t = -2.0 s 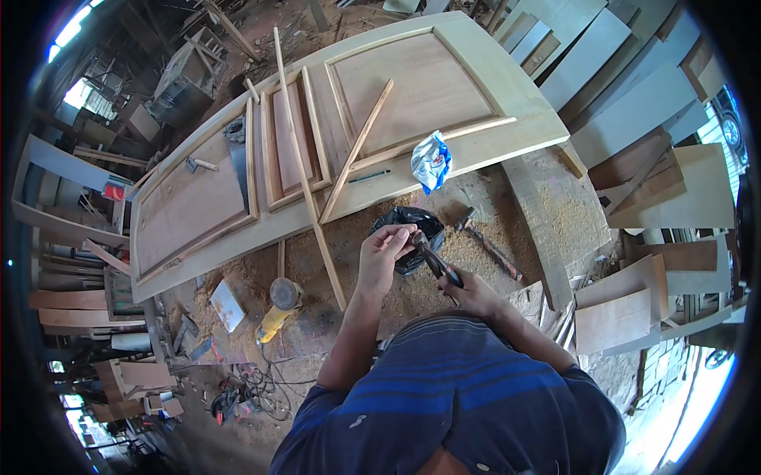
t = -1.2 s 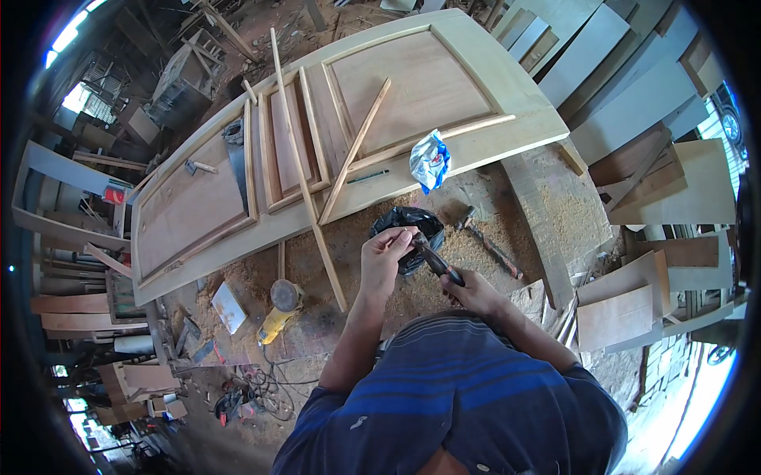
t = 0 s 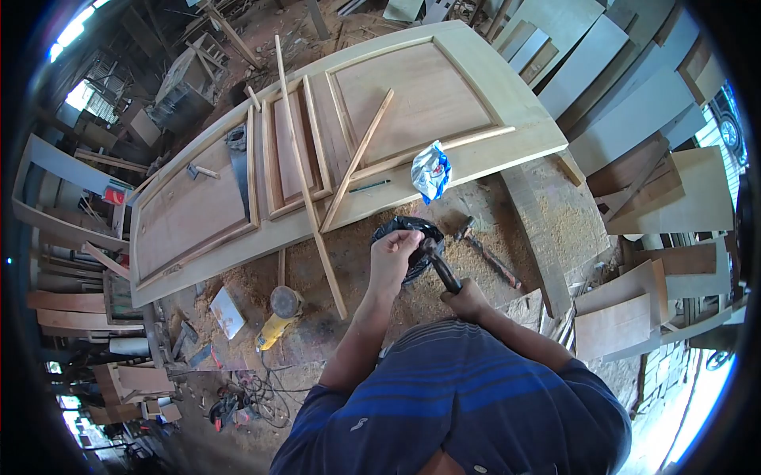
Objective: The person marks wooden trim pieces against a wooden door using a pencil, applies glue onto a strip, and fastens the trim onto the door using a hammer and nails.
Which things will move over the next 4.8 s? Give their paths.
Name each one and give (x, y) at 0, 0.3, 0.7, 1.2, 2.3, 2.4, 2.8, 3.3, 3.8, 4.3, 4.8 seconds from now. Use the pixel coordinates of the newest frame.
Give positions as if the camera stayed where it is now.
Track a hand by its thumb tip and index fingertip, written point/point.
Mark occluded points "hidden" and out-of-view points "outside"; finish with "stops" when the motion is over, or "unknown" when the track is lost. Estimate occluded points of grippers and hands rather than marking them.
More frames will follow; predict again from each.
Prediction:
dark metal pincers: (441, 268) (455, 255) (471, 247) (464, 249) (440, 263) (440, 263) (440, 262) (442, 265) stops
left hand: (417, 234)/(420, 235) (375, 207)/(377, 208) (386, 223)/(385, 225) (409, 242)/(411, 237) (408, 232)/(412, 234) (407, 231)/(411, 234) (409, 232)/(411, 234) (406, 227)/(408, 230) (411, 232)/(415, 235) (414, 233)/(414, 236) (421, 237)/(420, 238)
right hand: (441, 295)/(456, 302) (448, 279)/(460, 291) (464, 270)/(468, 286) (458, 269)/(465, 283) (444, 281)/(446, 273) (445, 281)/(447, 272) (446, 280)/(443, 255) (447, 282)/(451, 284) (446, 284)/(450, 285) (445, 287)/(453, 292) (439, 297)/(458, 303)

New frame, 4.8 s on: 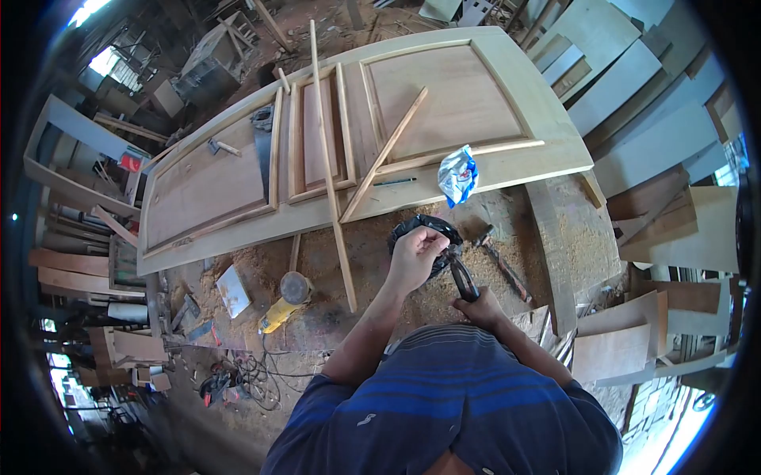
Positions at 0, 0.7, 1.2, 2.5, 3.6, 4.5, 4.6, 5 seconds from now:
dark metal pincers: (460, 274) (477, 262) (484, 259) (462, 267) (465, 270) stops
left hand: (443, 240)/(442, 241) (388, 193)/(384, 194) (432, 250)/(438, 242) (435, 232)/(439, 234) (443, 237)/(446, 237) (443, 237)/(443, 237) (442, 237)/(441, 237) (449, 241)/(449, 239)
right hand: (451, 302)/(469, 310) (464, 291)/(476, 301) (469, 284)/(479, 298) (462, 284)/(467, 286) (460, 288)/(471, 293) (467, 279)/(474, 258) (467, 279)/(472, 265) (455, 285)/(471, 297)

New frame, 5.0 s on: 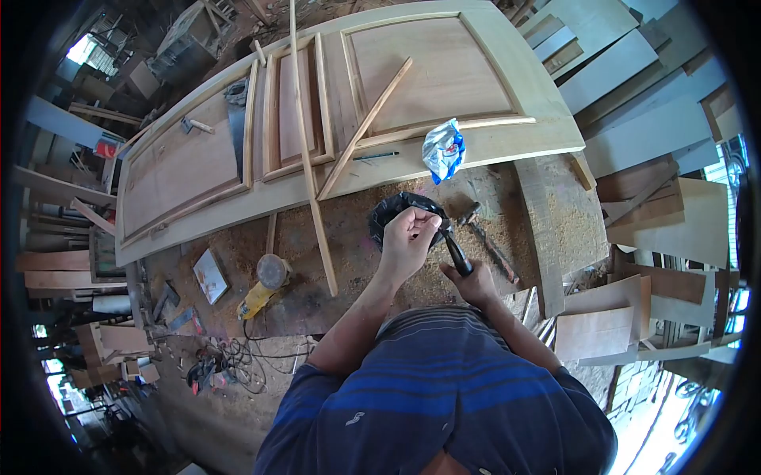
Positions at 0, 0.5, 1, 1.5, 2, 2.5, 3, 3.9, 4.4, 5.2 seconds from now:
dark metal pincers: (455, 251) (448, 253) (454, 249) (470, 242) (469, 242) (469, 240) (451, 249) stops
left hand: (436, 221)/(436, 219) (429, 220)/(428, 223) (417, 212)/(418, 216) (404, 224)/(405, 216) (401, 229)/(404, 217) (407, 217)/(409, 215) (392, 211)/(394, 205) (411, 222)/(410, 215) (413, 221)/(411, 214) (398, 218)/(402, 206)
right hand: (442, 266)/(457, 280) (441, 277)/(455, 284) (448, 268)/(459, 279) (458, 265)/(469, 277) (459, 265)/(466, 272) (458, 263)/(466, 271) (445, 271)/(455, 274) (450, 267)/(450, 235) (454, 265)/(453, 231) (451, 264)/(452, 243)

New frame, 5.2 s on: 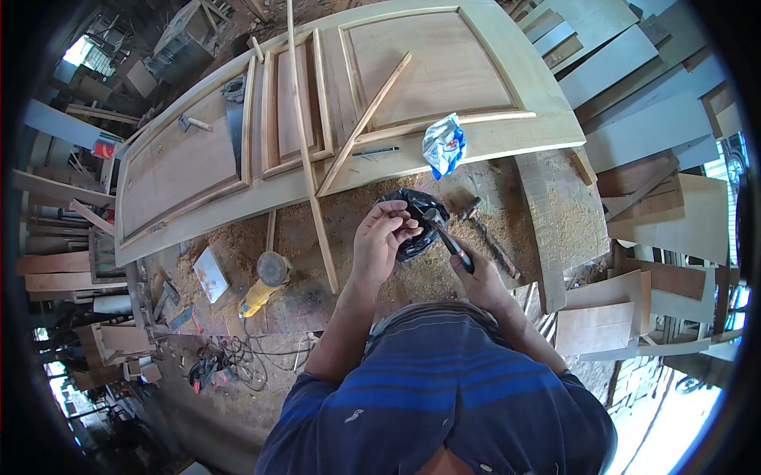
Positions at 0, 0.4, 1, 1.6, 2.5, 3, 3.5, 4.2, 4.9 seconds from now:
left hand: (399, 214)/(403, 201) (416, 211)/(420, 212) (418, 215)/(421, 217) (416, 217)/(420, 219) (419, 221)/(422, 222) (378, 180)/(379, 186) (377, 208)/(379, 191) (403, 221)/(403, 212) (401, 223)/(409, 219)
right hand: (453, 260)/(453, 239) (450, 263)/(449, 241) (451, 264)/(449, 238) (453, 263)/(451, 234) (441, 270)/(451, 280) (446, 268)/(455, 273) (450, 262)/(461, 271) (452, 261)/(454, 258) (447, 270)/(447, 251)

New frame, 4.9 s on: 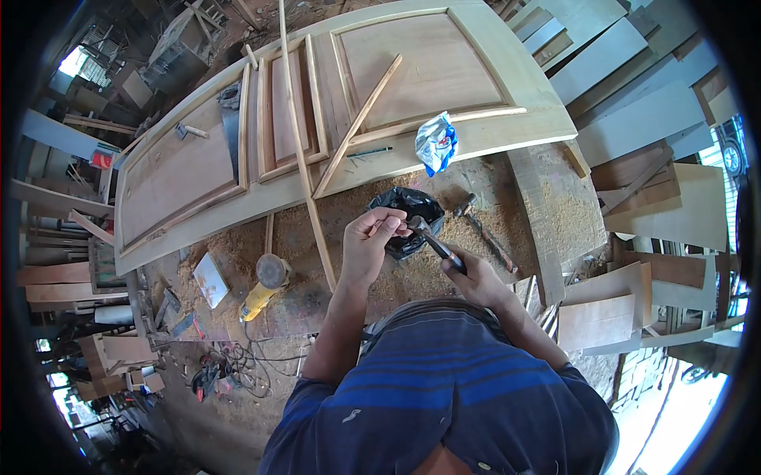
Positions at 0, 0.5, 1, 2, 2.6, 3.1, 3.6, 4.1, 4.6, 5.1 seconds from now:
dark metal pincers: (438, 245) (437, 244) (437, 245) (441, 251) (439, 250) (444, 256) (453, 255) stops
shorter wooden trim strip: (356, 123) (356, 123) (356, 123) (356, 123) (356, 123) (356, 123) (356, 123) (361, 110) (338, 107) (337, 117)
left hand: (395, 218)/(403, 214) (402, 218)/(407, 211) (403, 218)/(408, 211) (415, 223)/(419, 215) (410, 219)/(410, 209) (371, 213)/(370, 209) (355, 195)/(355, 192) (333, 170)/(328, 169) (329, 163)/(325, 168) (352, 139)/(347, 139)
right hand: (443, 264)/(442, 245) (443, 263)/(438, 238) (444, 264)/(439, 236) (433, 272)/(450, 279) (446, 270)/(451, 272) (459, 269)/(468, 252) (476, 230)/(485, 217) (475, 232)/(483, 219) (474, 232)/(482, 217) (471, 226)/(480, 212)

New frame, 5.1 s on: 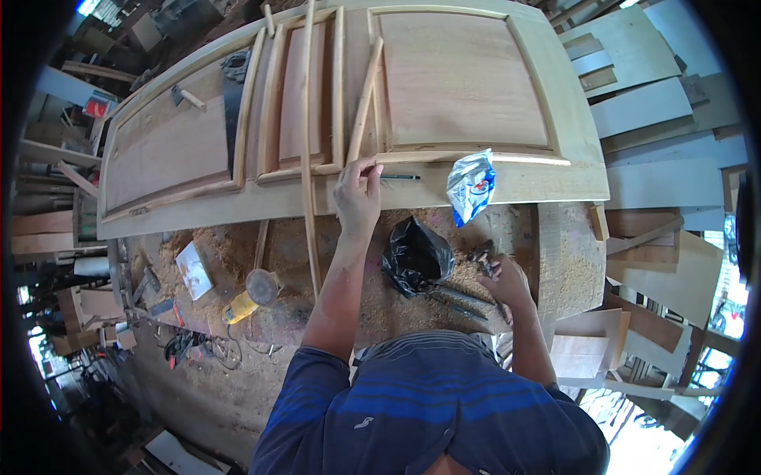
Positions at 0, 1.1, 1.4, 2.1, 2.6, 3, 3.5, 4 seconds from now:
blue and white glue pouch: (470, 186) (568, 261) (604, 331) (643, 394) (636, 388) (605, 378) (564, 397) (527, 396)
longer wooden trim strip: (473, 157) (551, 135) (530, 168) (524, 225) (537, 212) (548, 189) (553, 167) (531, 176)
left hand: (379, 166)/(372, 165) (471, 201)/(460, 200) (435, 295)/(425, 292) (412, 350)/(402, 344) (421, 351)/(410, 345) (438, 354)/(427, 346) (466, 361)/(458, 352) (480, 362)/(474, 360)
right hand: (483, 276)/(495, 264) (595, 240)/(574, 226) (637, 299)/(614, 277) (692, 360)/(659, 345) (689, 348)/(657, 340) (653, 345)/(618, 331) (606, 377)/(567, 362) (552, 382)/(519, 359)

